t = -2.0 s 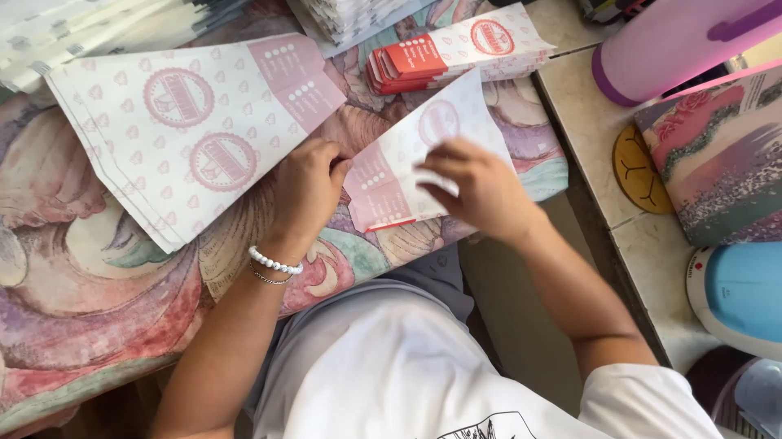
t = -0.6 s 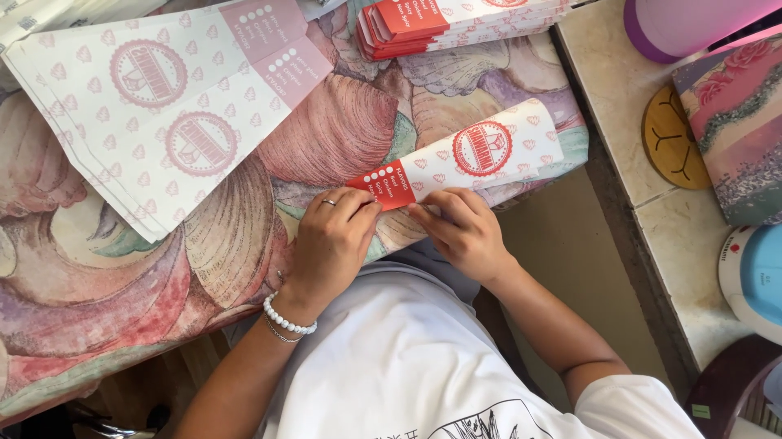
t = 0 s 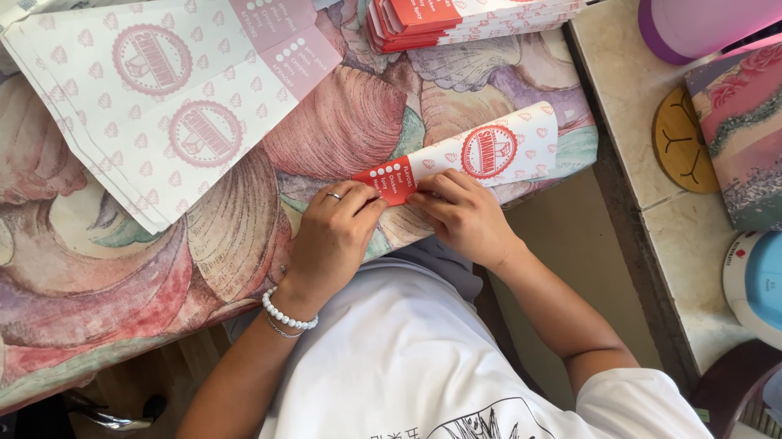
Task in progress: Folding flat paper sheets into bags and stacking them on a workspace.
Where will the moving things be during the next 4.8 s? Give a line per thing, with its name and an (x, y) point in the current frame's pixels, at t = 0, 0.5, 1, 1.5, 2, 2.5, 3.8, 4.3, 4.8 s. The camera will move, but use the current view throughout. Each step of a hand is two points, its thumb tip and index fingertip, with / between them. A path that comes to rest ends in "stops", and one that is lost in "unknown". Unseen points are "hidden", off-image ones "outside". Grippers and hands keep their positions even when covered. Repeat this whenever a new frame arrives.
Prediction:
red and white printed paper wrapper: (464, 160) (459, 161) (463, 159) (466, 153) (447, 130) (449, 130) (461, 141) (457, 137) (454, 135)
left hand: (376, 208)/(384, 204) (373, 209)/(383, 206) (373, 210)/(383, 207) (372, 203)/(386, 197) (343, 159)/(342, 141) (341, 161)/(345, 134) (344, 170)/(355, 164) (337, 161)/(345, 155) (338, 160)/(347, 154)
right hand: (415, 199)/(413, 199) (442, 198)/(431, 193) (467, 195)/(461, 190) (476, 184)/(481, 161) (491, 88)/(517, 14) (498, 76)/(521, 18) (437, 214)/(433, 197) (496, 117)/(516, 51) (497, 111)/(559, 38)

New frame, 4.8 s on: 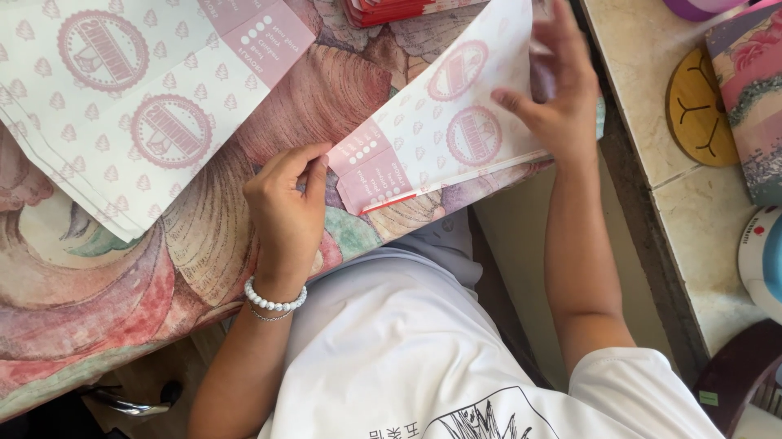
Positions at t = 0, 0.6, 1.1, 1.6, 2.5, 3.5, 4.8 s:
red and white printed paper wrapper: (445, 119) (459, 126) (467, 145) (461, 145) stops
left hand: (320, 154)/(328, 147) (348, 191)/(361, 184) (371, 209)/(373, 207) (371, 208)/(369, 208) (364, 211)/(366, 212) (367, 207)/(374, 199) (375, 206)/(386, 190)
right hand: (492, 89)/(560, 1) (390, 229)/(385, 210) (413, 224)/(409, 213) (423, 194)/(417, 191) (483, 180)/(470, 177) (484, 182)/(481, 177) (500, 173)/(490, 169)

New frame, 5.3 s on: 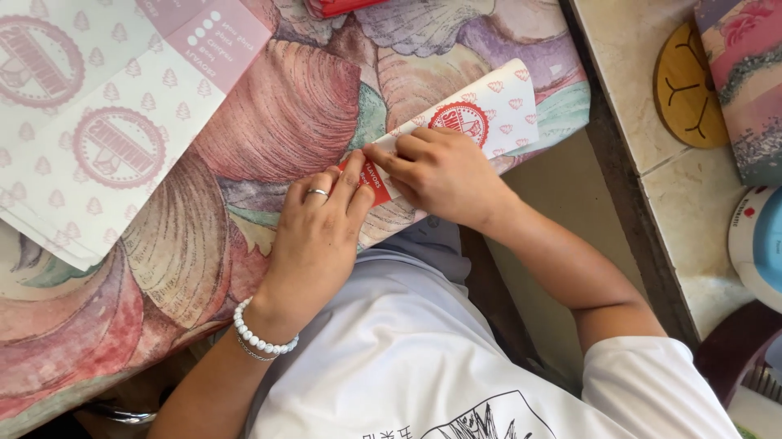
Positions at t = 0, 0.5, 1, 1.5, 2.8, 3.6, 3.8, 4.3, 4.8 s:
left hand: (355, 211)/(360, 195) (351, 206)/(361, 192) (360, 213)/(393, 195) (358, 214)/(389, 197) (353, 209)/(401, 186) (350, 210)/(407, 189) (355, 213)/(409, 191) (349, 215)/(364, 200) (344, 222)/(361, 202)
right hand: (389, 168)/(371, 154) (470, 76)/(474, 89) (455, 164)/(441, 157) (521, 151)/(491, 155) (497, 167)/(470, 159) (519, 72)/(515, 40) (476, 169)/(457, 159) (500, 181)/(475, 165) (394, 167)/(358, 158)

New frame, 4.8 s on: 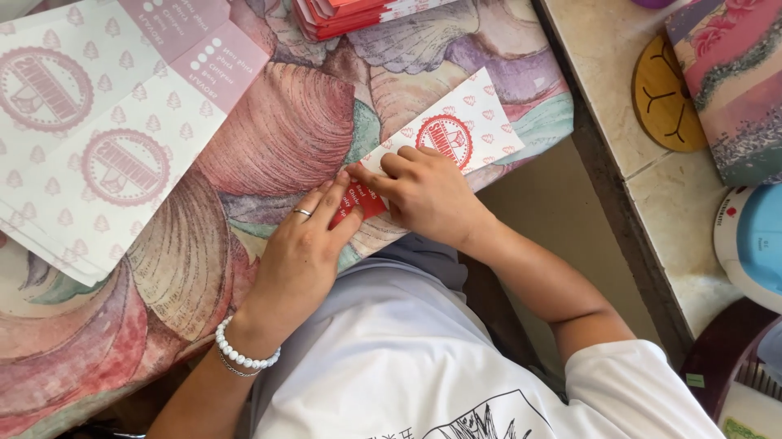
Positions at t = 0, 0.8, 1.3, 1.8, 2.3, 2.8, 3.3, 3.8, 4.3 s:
red and white printed paper wrapper: (425, 151) (433, 159) outside outside outside outside stops
red and white printed paper wrapper: (88, 126) (88, 126) (88, 126) (88, 126) (88, 126) (88, 126) (88, 126) (82, 126) (72, 129)
left hand: (341, 232)/(358, 213) (352, 191)/(372, 157) outside/(347, 8) outside outside outside (130, 266)/(76, 254) (97, 247)/(74, 237) (100, 263)/(50, 237)
right hand: (388, 179)/(354, 171) (503, 76)/(513, 96) unknown

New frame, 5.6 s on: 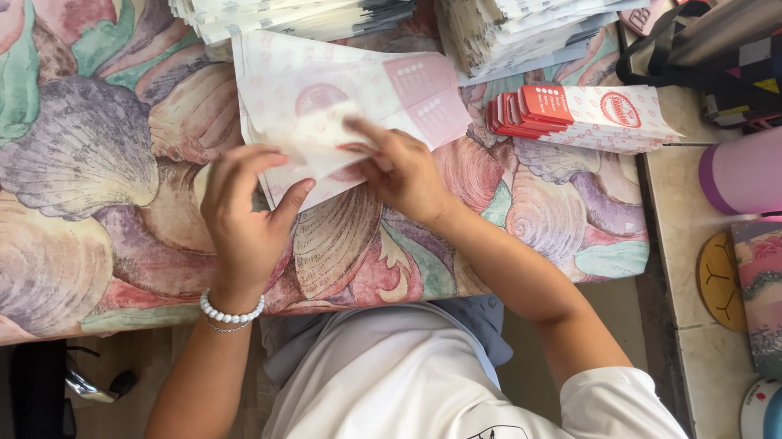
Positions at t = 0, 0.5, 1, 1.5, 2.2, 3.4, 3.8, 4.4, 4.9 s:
red and white printed paper wrapper: (348, 116) (552, 191) (507, 221) (535, 187) (525, 210) (527, 204) (544, 207) (534, 273) (502, 254)
left hand: (306, 176)/(292, 163) (369, 212)/(398, 177) (477, 217)/(463, 226) (499, 190)/(495, 177) (474, 192)/(469, 189) (478, 193)/(474, 195) (477, 195)/(473, 196) (485, 231)/(469, 190) (465, 179)/(475, 179)
right hand: (357, 165)/(360, 126) (579, 228)/(574, 225) (569, 262)/(652, 221) (586, 226)/(647, 196) (591, 230)/(646, 207) (587, 234)/(636, 205) (610, 197)/(639, 182) (574, 206)/(575, 207) (524, 194)/(517, 187)

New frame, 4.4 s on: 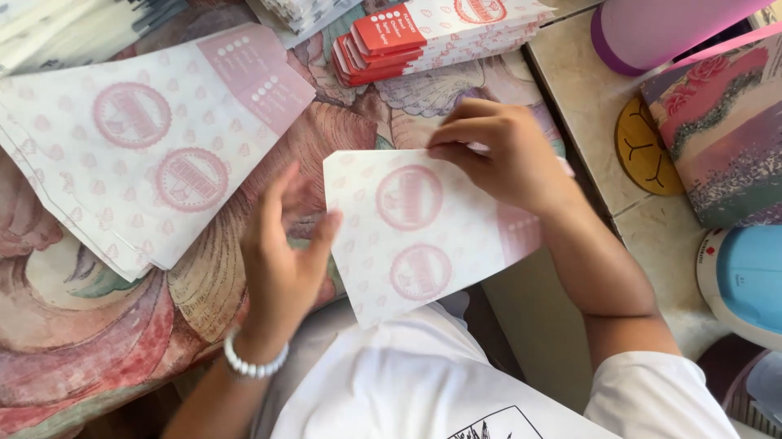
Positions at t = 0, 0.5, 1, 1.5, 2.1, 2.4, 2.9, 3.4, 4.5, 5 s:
red and white printed paper wrapper: (423, 229) (413, 209) stops
left hand: (339, 211)/(308, 171) (343, 147)/(351, 143) (340, 146)/(344, 150) (336, 147)/(342, 157) (339, 151)/(343, 163) (310, 164)/(312, 172) (356, 180)/(370, 149) (358, 179)/(371, 149) (371, 180)/(394, 150) (383, 177)/(412, 152)
right hand: (432, 143)/(431, 144) (409, 139)/(397, 135) (417, 146)/(408, 144) (415, 151)/(405, 150) (415, 156)/(388, 154) (416, 153)/(374, 153) (442, 149)/(421, 156) (481, 150)/(456, 144) (478, 154)/(430, 152) (477, 158)/(467, 158)

